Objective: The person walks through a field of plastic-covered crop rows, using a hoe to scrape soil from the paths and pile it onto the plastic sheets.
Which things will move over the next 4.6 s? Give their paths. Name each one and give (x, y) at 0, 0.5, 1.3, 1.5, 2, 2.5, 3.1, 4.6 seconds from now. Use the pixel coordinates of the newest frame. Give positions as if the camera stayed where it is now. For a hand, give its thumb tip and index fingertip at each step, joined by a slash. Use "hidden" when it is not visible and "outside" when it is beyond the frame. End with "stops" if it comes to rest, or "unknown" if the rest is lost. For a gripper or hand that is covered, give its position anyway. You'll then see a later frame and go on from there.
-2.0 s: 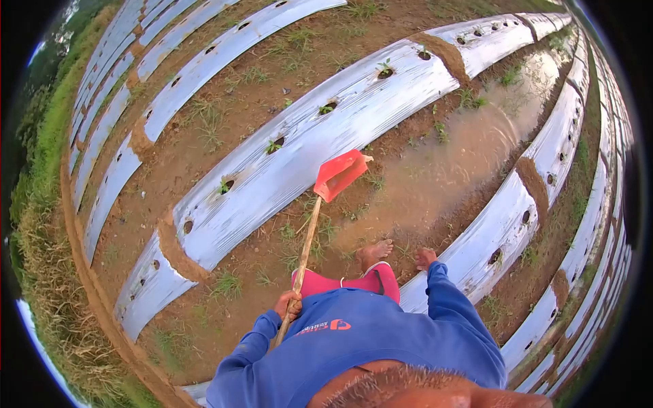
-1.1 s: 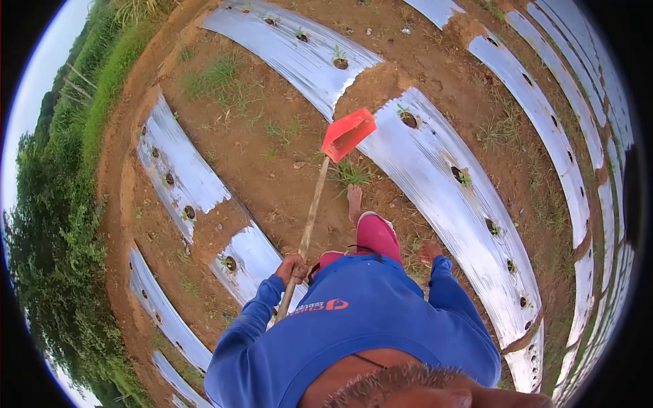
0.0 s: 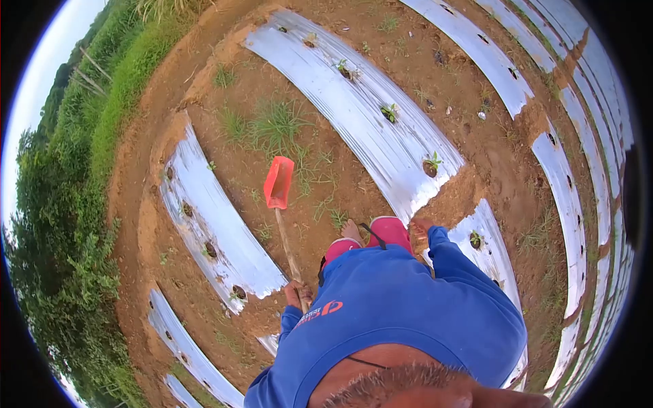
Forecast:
red scoop with long wooden handle: (282, 226) (258, 132) (245, 51) (244, 47) (252, 48) (293, 74) (412, 206) (466, 407)
left hand: (300, 283)/(303, 286) (255, 173)/(258, 175) (240, 59)/(238, 63) (238, 55)/(236, 59) (238, 60)/(238, 64) (267, 93)/(266, 98) (374, 201)/(369, 206) (467, 403)/(465, 403)
right hand: (412, 221)/(412, 227) (387, 183)/(388, 188) (368, 114)/(366, 121) (359, 138)/(356, 145) (318, 159)/(315, 163) (332, 201)/(330, 201) (345, 309)/(342, 306) outside

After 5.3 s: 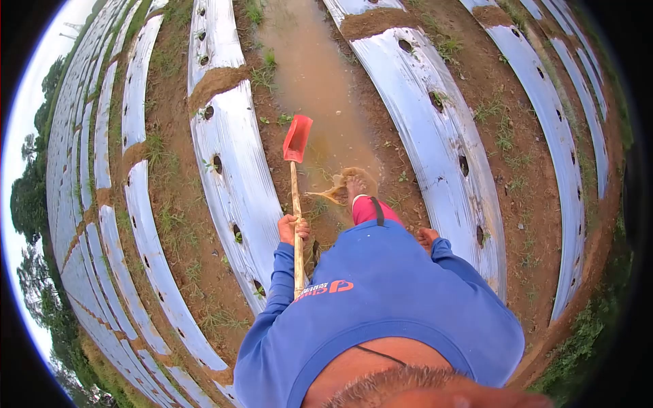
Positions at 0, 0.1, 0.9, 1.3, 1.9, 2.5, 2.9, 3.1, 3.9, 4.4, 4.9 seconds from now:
red scoop with long wooden handle: (296, 199) (286, 177) (257, 86) (260, 77) (260, 48) (273, 39) (286, 30) (290, 16) outside outside (250, 14)
left hand: (294, 217)/(301, 221) (285, 197)/(291, 201) (257, 94)/(258, 99) (262, 85)/(264, 89) (262, 50)/(264, 54) (276, 40)/(277, 45) (284, 34)/(286, 36) (284, 21)/(287, 24) outside outside (250, 14)/(251, 16)
right hand: (417, 231)/(416, 234) (410, 202)/(409, 205) (367, 78)/(369, 85) (354, 51)/(355, 58) (362, 27)/(363, 34) (373, 22)/(375, 30) (363, 12)/(365, 19) (360, 13)/(361, 20) outside/(327, 1) outside outside

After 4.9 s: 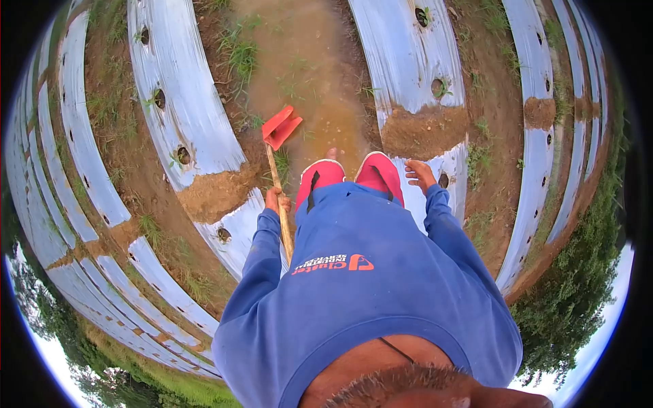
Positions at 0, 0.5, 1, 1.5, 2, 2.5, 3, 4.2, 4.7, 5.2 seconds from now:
red scoop with long wooden handle: (276, 177) (291, 153) (361, 44) outside outside outside outside outside outside hidden
left hand: (280, 189)/(282, 195) (287, 172)/(292, 177) (349, 59)/(354, 65) outside/(370, 3) (240, 2)/(242, 10) outside outside outside outside unknown
right hand: (411, 163)/(407, 166) (410, 164)/(406, 166) (416, 141)/(411, 144) (439, 102)/(432, 108) (426, 65)/(421, 72) outside outside/(372, 5) outside outside outside

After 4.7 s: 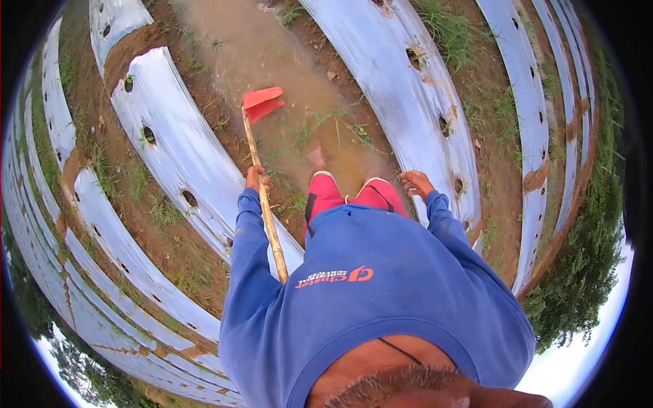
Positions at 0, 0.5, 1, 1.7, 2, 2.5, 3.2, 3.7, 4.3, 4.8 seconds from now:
red scoop with long wooden handle: (254, 155) (310, 133) (381, 55) (222, 57) (172, 66) (194, 52) outside outside (152, 14) outside
left hand: (260, 167)/(261, 172) (301, 153)/(304, 156) (377, 70)/(371, 75) (217, 85)/(217, 93) (174, 75)/(176, 82) (193, 62)/(193, 69) outside outside (154, 19)/(154, 25) (159, 6)/(161, 10)
right hand: (406, 174)/(403, 177) (401, 172)/(397, 176) (401, 145)/(398, 151) (397, 90)/(394, 97) (360, 63)/(359, 73) (336, 51)/(337, 63) (334, 38)/(333, 48) (346, 15)/(344, 23) outside outside

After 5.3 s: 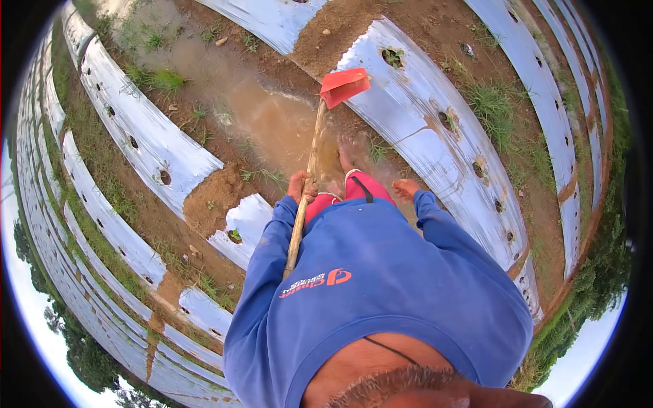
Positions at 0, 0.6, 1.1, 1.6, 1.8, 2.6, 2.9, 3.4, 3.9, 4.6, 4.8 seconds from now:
red scoop with long wooden handle: (314, 151) (315, 101) (225, 169) (225, 157) (213, 138) (200, 20) (182, 32) (130, 89) (119, 74) (95, 43) (99, 42)
left hand: (308, 175)/(311, 180) (314, 116)/(316, 124) (233, 183)/(237, 189) (227, 169)/(231, 173) (210, 157)/(217, 158) (198, 27)/(200, 32) (181, 39)/(184, 44) (131, 91)/(133, 94) (118, 79)/(120, 81) (95, 48)/(96, 49) (97, 47)/(98, 47)
right hand: (393, 181)/(394, 186) (385, 140)/(385, 146) (346, 128)/(349, 134) (307, 115)/(312, 120) (317, 119)/(322, 125) (294, 50)/(296, 58) (286, 51)/(290, 59) (218, 31)/(225, 38) (189, 30)/(194, 35) outside outside

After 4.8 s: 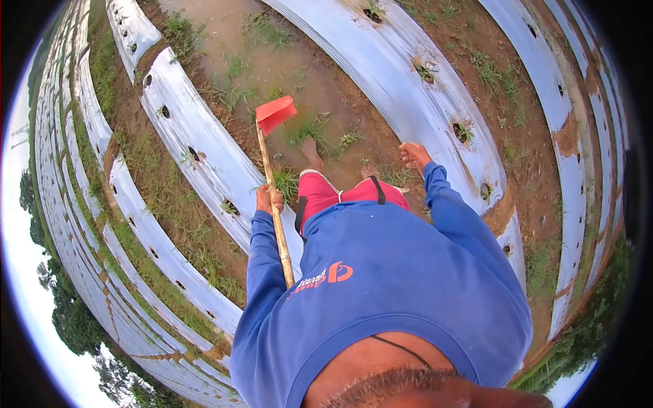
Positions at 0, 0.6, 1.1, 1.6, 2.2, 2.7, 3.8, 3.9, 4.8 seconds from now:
red scoop with long wooden handle: (268, 171) (214, 102) (220, 104) (256, 117) (366, 127) (403, 115) (209, 99) (216, 101) (308, 88)
left hand: (269, 184)/(276, 191) (213, 106)/(217, 111) (221, 115)/(221, 123) (242, 138)/(243, 142) (343, 134)/(343, 142) (393, 122)/(387, 126) (209, 104)/(213, 111) (216, 110)/(219, 116) (292, 103)/(293, 110)
right hand: (405, 144)/(401, 149) (353, 133)/(357, 141) (328, 120)/(332, 128) (354, 158)/(355, 164) (387, 214)/(382, 216) (387, 217)/(382, 219) (337, 108)/(341, 117) (340, 114)/(342, 122) (370, 168)/(368, 173)

